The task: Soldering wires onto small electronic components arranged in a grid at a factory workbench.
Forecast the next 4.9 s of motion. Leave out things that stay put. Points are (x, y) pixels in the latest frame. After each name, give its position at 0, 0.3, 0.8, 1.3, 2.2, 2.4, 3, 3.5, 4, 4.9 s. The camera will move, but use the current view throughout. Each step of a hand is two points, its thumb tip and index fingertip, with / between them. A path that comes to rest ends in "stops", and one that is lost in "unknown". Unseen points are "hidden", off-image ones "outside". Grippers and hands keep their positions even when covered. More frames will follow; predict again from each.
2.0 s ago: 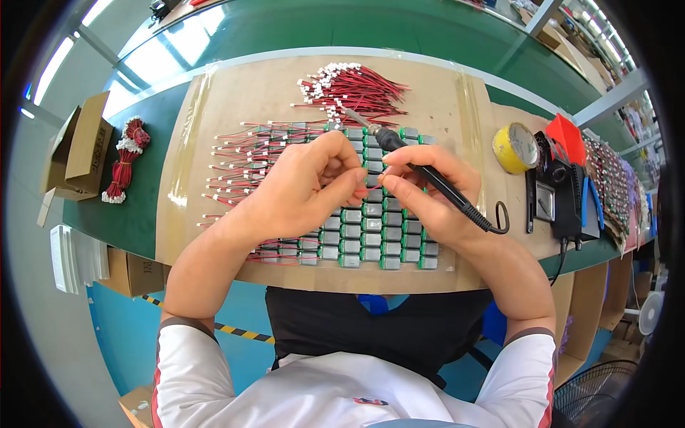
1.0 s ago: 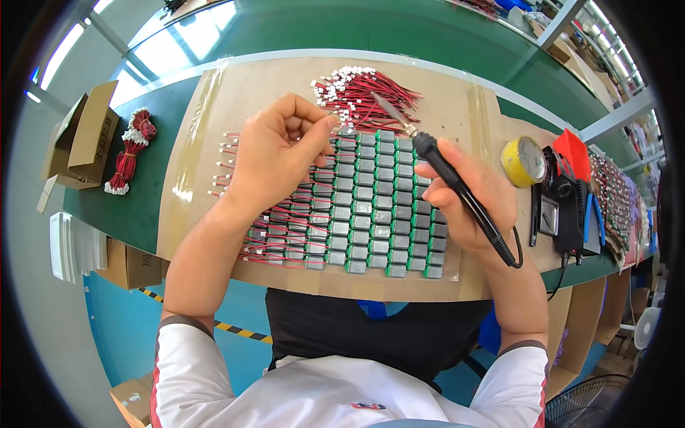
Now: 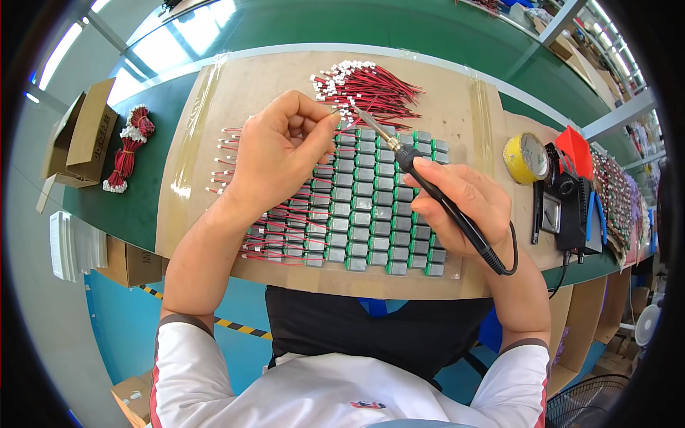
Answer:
black soldering iron: (425, 181) (431, 177) (427, 159) (414, 174) (416, 170) (454, 150) (445, 177) (439, 179) stops
red and black connector wire: (334, 111) (334, 112) (355, 191) (367, 190) (353, 177) (341, 152) stops
left hand: (334, 121)/(327, 124) (335, 122)/(327, 125) (353, 185)/(348, 182) (361, 190)/(358, 186) (352, 174)/(346, 173) (338, 152)/(331, 151) stops
right hand: (406, 203)/(416, 160) (411, 196)/(423, 156) (403, 188)/(405, 160) (397, 190)/(388, 174) (401, 184)/(392, 163) (440, 181)/(445, 120) (439, 179)/(427, 158) (434, 182)/(424, 160) stops

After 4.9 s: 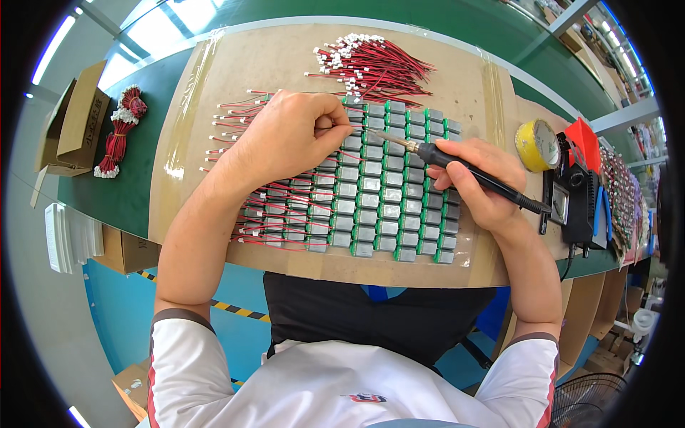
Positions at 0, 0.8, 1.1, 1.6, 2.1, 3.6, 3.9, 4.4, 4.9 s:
red and black connector wire: (349, 128) (349, 127) (349, 127) (339, 145) (346, 146) hidden (349, 139) stops
right hand: (446, 167)/(439, 143) (452, 164)/(442, 141) (452, 165)/(442, 142) (461, 164)/(444, 141) (453, 168)/(445, 145) (449, 175)/(440, 150) (449, 174)/(440, 149) stops

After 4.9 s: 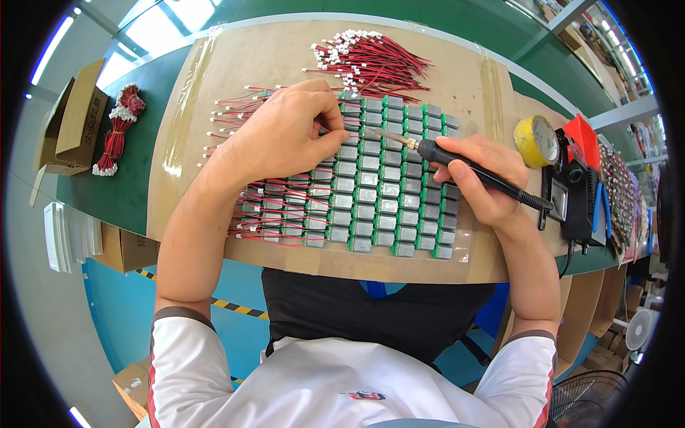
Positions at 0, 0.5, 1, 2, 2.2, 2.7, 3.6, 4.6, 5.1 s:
black soldering iron: (454, 160) (471, 146) (461, 148) (464, 139) (462, 140) (445, 162) (458, 160) (453, 171) (452, 171)
red and black connector wire: hidden hidden hidden (395, 147) (395, 163) (396, 179) (349, 142) stops
left hand: (339, 136)/(327, 132) (342, 136)/(328, 128) (327, 83)/(307, 82) (356, 165)/(342, 161) (358, 178)/(346, 173) (381, 195)/(379, 179) (339, 142)/(332, 139) unknown
right hand: (449, 163)/(440, 140) (466, 146)/(457, 121) (433, 144)/(444, 113) (427, 157)/(433, 121) (424, 164)/(434, 125) (412, 180)/(416, 156) (444, 176)/(447, 132) (446, 173)/(436, 149) (445, 172)/(437, 150)

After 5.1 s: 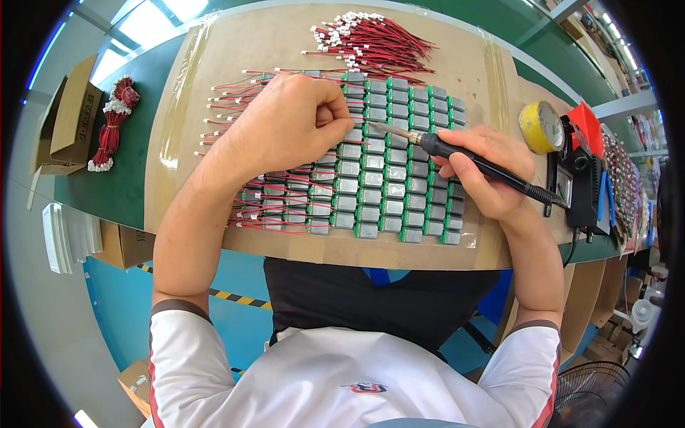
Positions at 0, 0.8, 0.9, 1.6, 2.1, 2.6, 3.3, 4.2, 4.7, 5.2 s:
red and black connector wire: (353, 123) hidden hidden (354, 122) (354, 123) (356, 138) (357, 136) (354, 130) stops

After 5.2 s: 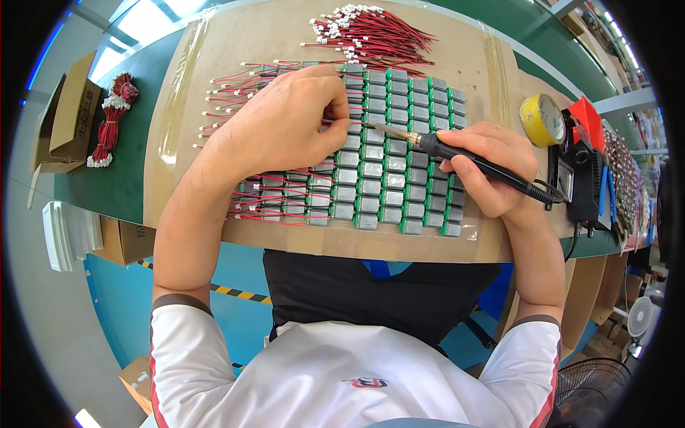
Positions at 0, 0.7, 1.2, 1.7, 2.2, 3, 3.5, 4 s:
black soldering iron: (458, 154) (461, 152) (469, 135) (473, 145) (482, 129) (488, 125) (480, 117) (454, 132)
red and black connector wire: hidden hidden hidden hidden (316, 44) (299, 33) (405, 133) (402, 152)
right hand: (456, 159)/(446, 132) (461, 156)/(448, 128) (463, 136)/(454, 110) (454, 141)/(456, 115) (462, 124)/(465, 98) (475, 121)/(474, 95) (443, 139)/(454, 103) (424, 156)/(431, 141)

